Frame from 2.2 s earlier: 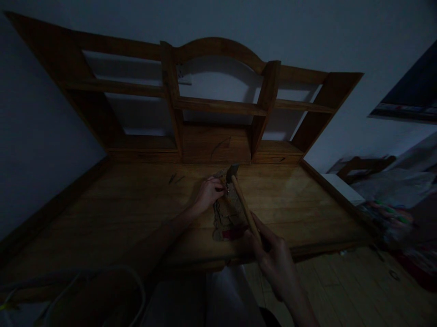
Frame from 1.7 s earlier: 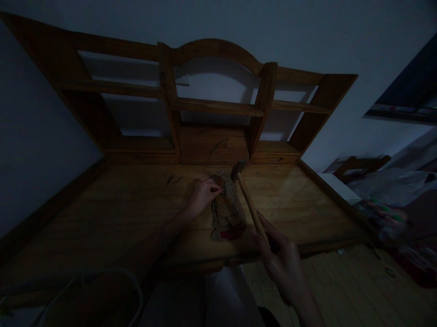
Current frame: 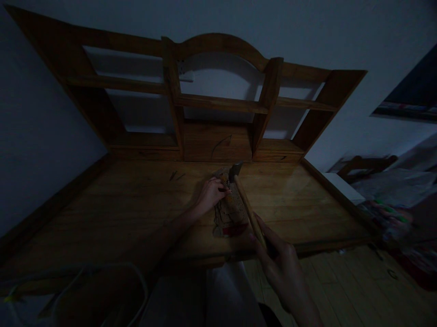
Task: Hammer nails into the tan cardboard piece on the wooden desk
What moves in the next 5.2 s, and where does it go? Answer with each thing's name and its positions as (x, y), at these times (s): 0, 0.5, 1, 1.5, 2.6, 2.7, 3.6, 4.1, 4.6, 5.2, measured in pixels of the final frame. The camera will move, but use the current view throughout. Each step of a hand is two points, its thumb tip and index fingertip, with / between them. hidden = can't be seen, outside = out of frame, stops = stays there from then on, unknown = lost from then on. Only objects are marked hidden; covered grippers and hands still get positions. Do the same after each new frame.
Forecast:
wooden-handled hammer: (248, 205) (259, 203) (280, 197) (275, 197) (274, 198) stops
small metal nail: (180, 176) (180, 176) (180, 176) (180, 176) (177, 171) (180, 171) (215, 171) (230, 187) (230, 190) (231, 192)
left hand: (230, 191)/(228, 193) (231, 191)/(229, 192) (223, 185)/(233, 178) (221, 187)/(235, 183) (176, 169)/(172, 170) (181, 173)/(177, 173) (219, 172)/(216, 172) (231, 190)/(229, 189) (231, 192)/(229, 191) (231, 193)/(232, 193)
right hand: (254, 238)/(255, 215) (264, 235)/(263, 216) (281, 211)/(279, 203) (279, 210)/(276, 203) (276, 210)/(274, 203) stops

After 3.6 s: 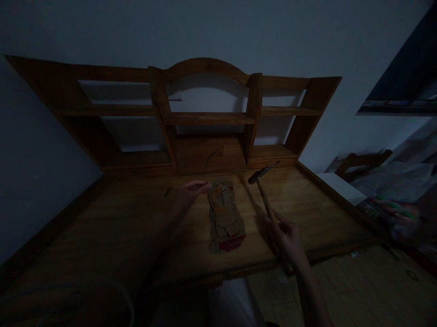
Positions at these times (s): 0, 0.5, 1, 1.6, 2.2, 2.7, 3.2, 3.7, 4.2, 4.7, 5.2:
wooden-handled hammer: (268, 205) (266, 206) (266, 205) (266, 206) (264, 211) (239, 223) (240, 224) (241, 222) (243, 217) (240, 216) (239, 221)
small metal nail: (207, 184) (224, 199) (224, 201) (225, 204) stops
left hand: (211, 185)/(209, 185) (225, 201)/(224, 201) (225, 203)/(224, 203) (225, 205)/(227, 204) (225, 205)/(224, 206) stops
right hand: (271, 220)/(268, 212) (269, 220)/(267, 212) (269, 219)/(267, 212) (268, 220)/(267, 212) (270, 235)/(270, 218) (250, 259)/(248, 235) (250, 258)/(249, 235) (250, 259)/(252, 234) (252, 256)/(252, 231) (249, 255)/(249, 232) (248, 258)/(248, 234)

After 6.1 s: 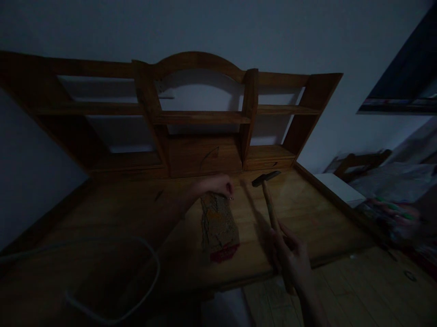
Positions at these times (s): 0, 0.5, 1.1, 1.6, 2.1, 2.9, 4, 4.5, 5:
wooden-handled hammer: (271, 212) (270, 212) (266, 213) (266, 212) (265, 212) (226, 208) (226, 208) stops
left hand: (230, 198)/(232, 196) (230, 190)/(237, 191) (210, 189)/(208, 189) (212, 192)/(214, 192) (214, 194)/(215, 193) (213, 195)/(215, 193) (212, 196)/(215, 194) stops
right hand: (275, 232)/(274, 223) (274, 231)/(271, 220) (268, 232)/(271, 224) (265, 230)/(271, 224) (265, 230)/(271, 223) (233, 227)/(231, 212) (233, 233)/(231, 213) stops

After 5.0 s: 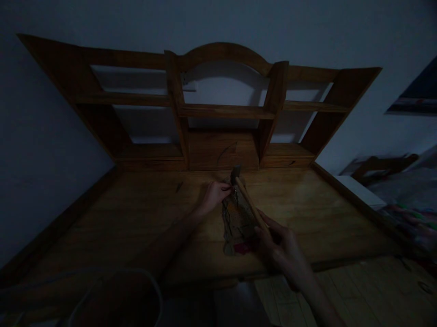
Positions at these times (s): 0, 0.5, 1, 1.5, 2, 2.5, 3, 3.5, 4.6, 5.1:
wooden-handled hammer: (252, 205) (253, 206) (255, 203) (263, 201) (265, 204) (263, 206) (258, 209) (257, 212) (260, 208) (266, 202)
right hand: (259, 227)/(256, 210) (260, 227)/(256, 209) (262, 226)/(259, 207) (272, 226)/(269, 207) (273, 226)/(269, 208) (273, 234)/(269, 213) (268, 237)/(263, 215) (266, 237)/(262, 217) (269, 235)/(264, 215) (273, 226)/(271, 209)

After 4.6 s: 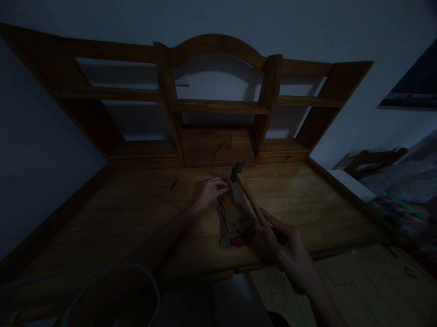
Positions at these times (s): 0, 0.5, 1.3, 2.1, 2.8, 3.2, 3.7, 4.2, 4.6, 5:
wooden-handled hammer: (254, 203) (259, 196) (254, 198) (250, 201) (253, 200) (253, 200) (279, 198) (276, 199) stops
left hand: (229, 189)/(229, 189) (229, 183)/(231, 181) (229, 184)/(232, 186) (229, 185)/(229, 187) (228, 185)/(229, 187) (229, 186)/(230, 188) (220, 182)/(233, 178) (221, 186)/(234, 183) (221, 187)/(235, 182) (223, 191)/(240, 186)
right hand: (262, 227)/(258, 208) (266, 219)/(264, 203) (259, 219)/(256, 203) (256, 221)/(251, 204) (258, 221)/(256, 205) (261, 221)/(257, 205) (285, 214)/(280, 208) (281, 214)/(277, 207) stops

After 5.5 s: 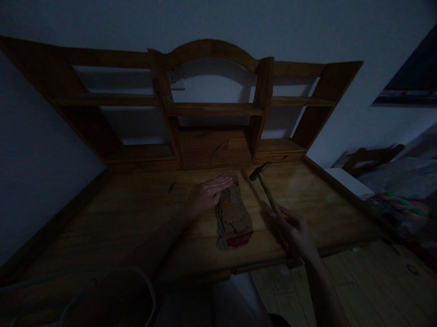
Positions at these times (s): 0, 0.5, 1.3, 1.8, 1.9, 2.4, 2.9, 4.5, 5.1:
left hand: (219, 191)/(235, 184) (220, 193)/(236, 189) (223, 198)/(240, 193) (224, 200)/(242, 197) (224, 200)/(242, 198) (215, 188)/(230, 178) (219, 191)/(234, 186) unknown

